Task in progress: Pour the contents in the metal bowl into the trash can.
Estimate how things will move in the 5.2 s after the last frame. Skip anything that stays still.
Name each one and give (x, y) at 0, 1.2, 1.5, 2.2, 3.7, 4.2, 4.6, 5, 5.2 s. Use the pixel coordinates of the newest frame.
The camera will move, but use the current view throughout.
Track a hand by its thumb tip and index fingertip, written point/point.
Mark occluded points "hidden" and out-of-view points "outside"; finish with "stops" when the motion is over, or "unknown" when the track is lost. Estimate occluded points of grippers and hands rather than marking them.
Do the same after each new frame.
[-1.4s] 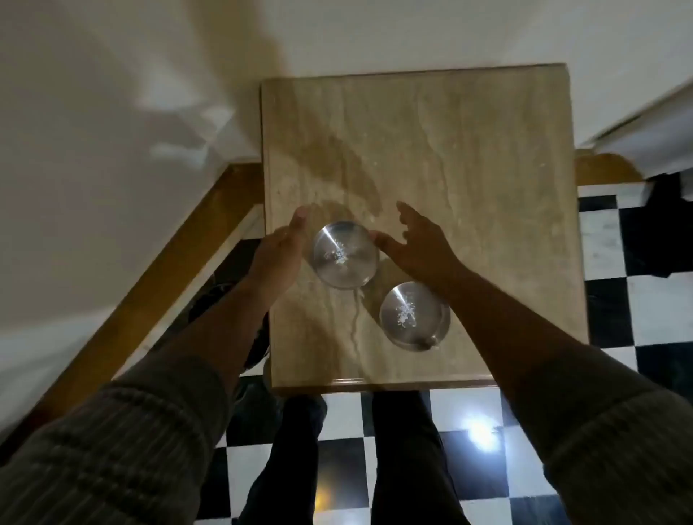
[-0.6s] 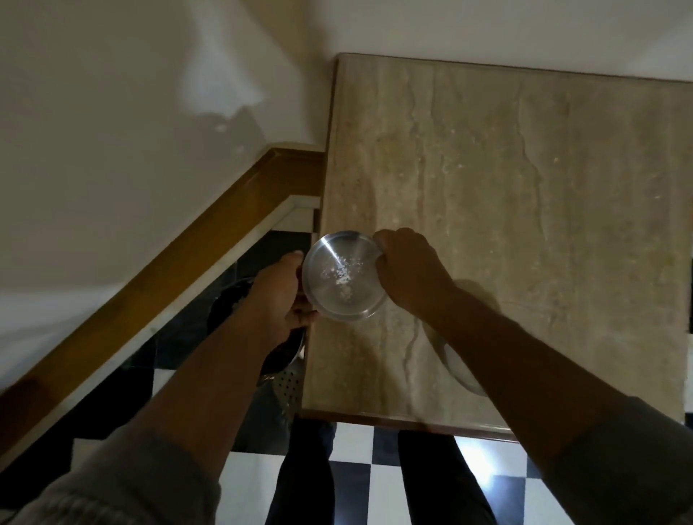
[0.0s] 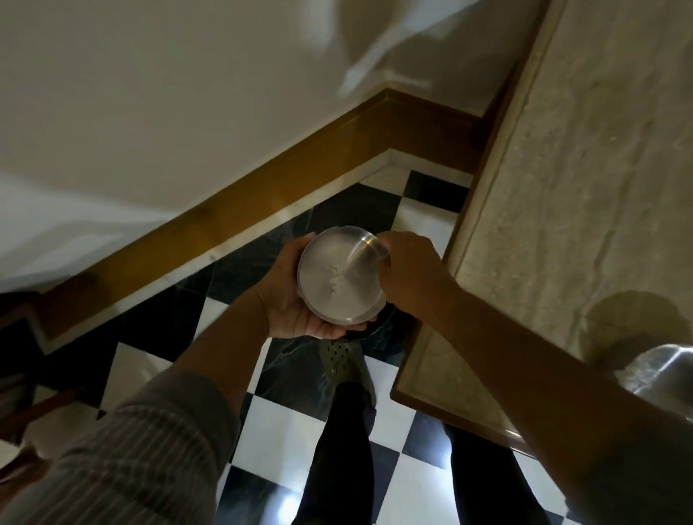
left hand: (315, 238)/(359, 284) (347, 322)/(343, 240) (347, 313)/(345, 231) (345, 319)/(344, 236) (347, 319)/(347, 237) (343, 313)/(339, 232) (347, 312)/(338, 233) (353, 317)/(341, 239) (352, 317)/(340, 242)
right hand: (378, 252)/(372, 242) (344, 337)/(353, 266) (349, 362)/(345, 272) (352, 374)/(347, 283) (359, 363)/(348, 278) (355, 360)/(350, 270) (352, 359)/(350, 269) (346, 362)/(346, 270) (347, 367)/(344, 273)

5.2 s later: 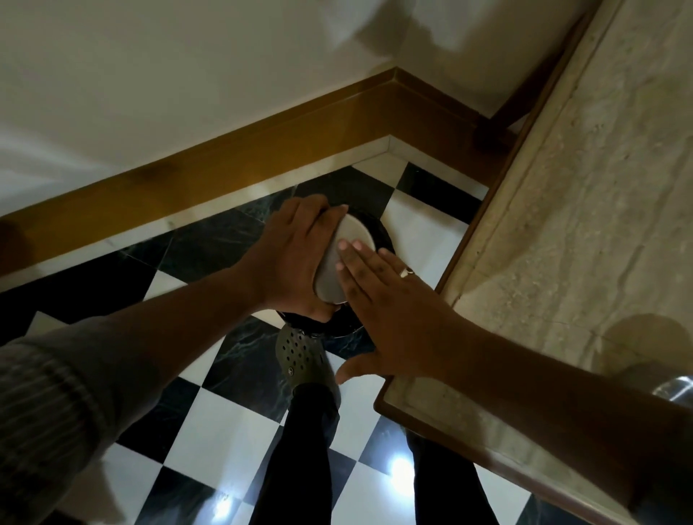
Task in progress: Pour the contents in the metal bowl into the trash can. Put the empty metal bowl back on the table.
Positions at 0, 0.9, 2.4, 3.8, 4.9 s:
round metal bowl: (342, 258) (340, 263) (335, 260) (637, 260) (665, 260)
left hand: (340, 309)/(336, 219) (339, 316)/(331, 223) (340, 314)/(327, 221) (611, 244)/(610, 222) outside/(642, 347)
right hand: (331, 369)/(340, 254) (328, 378)/(339, 255) (349, 333)/(340, 259) outside outside

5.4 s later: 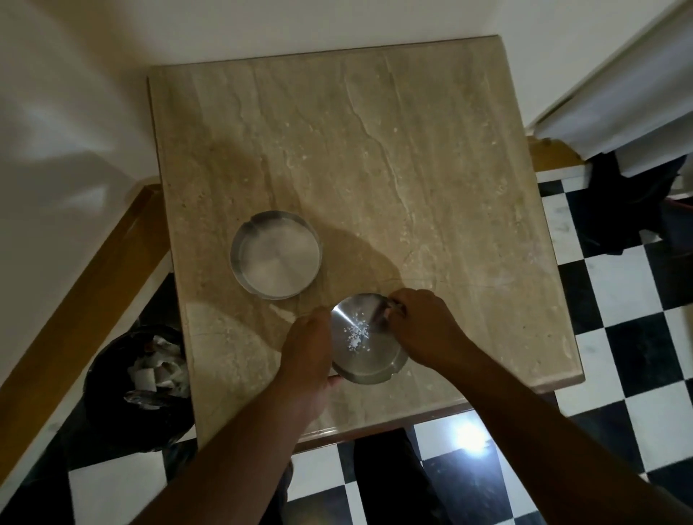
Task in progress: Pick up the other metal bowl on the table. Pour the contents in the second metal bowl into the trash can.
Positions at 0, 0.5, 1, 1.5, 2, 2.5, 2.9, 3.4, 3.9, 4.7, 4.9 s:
round metal bowl: (366, 338) (251, 370) (80, 449) (52, 436) (81, 393) (79, 397) (83, 396) (93, 390) (87, 403) (89, 393) (89, 400)
left hand: (330, 316)/(338, 314) (212, 354)/(225, 363) (44, 438)/(101, 428) outside/(98, 416) (88, 396)/(105, 365) (116, 431)/(74, 359) (114, 439)/(76, 362) (127, 431)/(91, 358) (125, 438)/(88, 362) (135, 424)/(88, 359) (131, 428)/(91, 365)
right hand: (391, 304)/(388, 308) (283, 326)/(285, 335) (84, 395)/(94, 383) (69, 385)/(73, 373) (100, 373)/(94, 351) (103, 440)/(80, 386) (122, 481)/(88, 399) (123, 489)/(88, 399) (114, 492)/(75, 403) (89, 506)/(71, 404) (95, 501)/(84, 399)

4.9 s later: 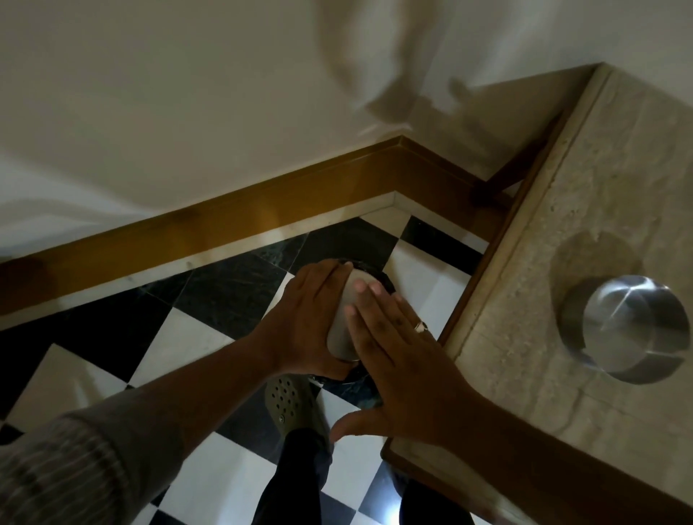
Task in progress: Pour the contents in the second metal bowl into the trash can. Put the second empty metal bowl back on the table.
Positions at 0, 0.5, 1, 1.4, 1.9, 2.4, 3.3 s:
round metal bowl: (352, 313) (345, 314) (345, 315) (349, 313) (354, 294) (420, 343) (655, 485)
left hand: (359, 363)/(346, 275) (353, 366)/(337, 279) (356, 361)/(341, 277) (355, 359)/(339, 271) (336, 262)/(332, 272) (376, 307)/(383, 323) (622, 463)/(617, 472)
right hand: (335, 422)/(352, 311) (334, 414)/(349, 305) (329, 408)/(350, 297) (359, 414)/(351, 315) (379, 291)/(385, 256) (476, 336)/(462, 333) outside/(678, 490)

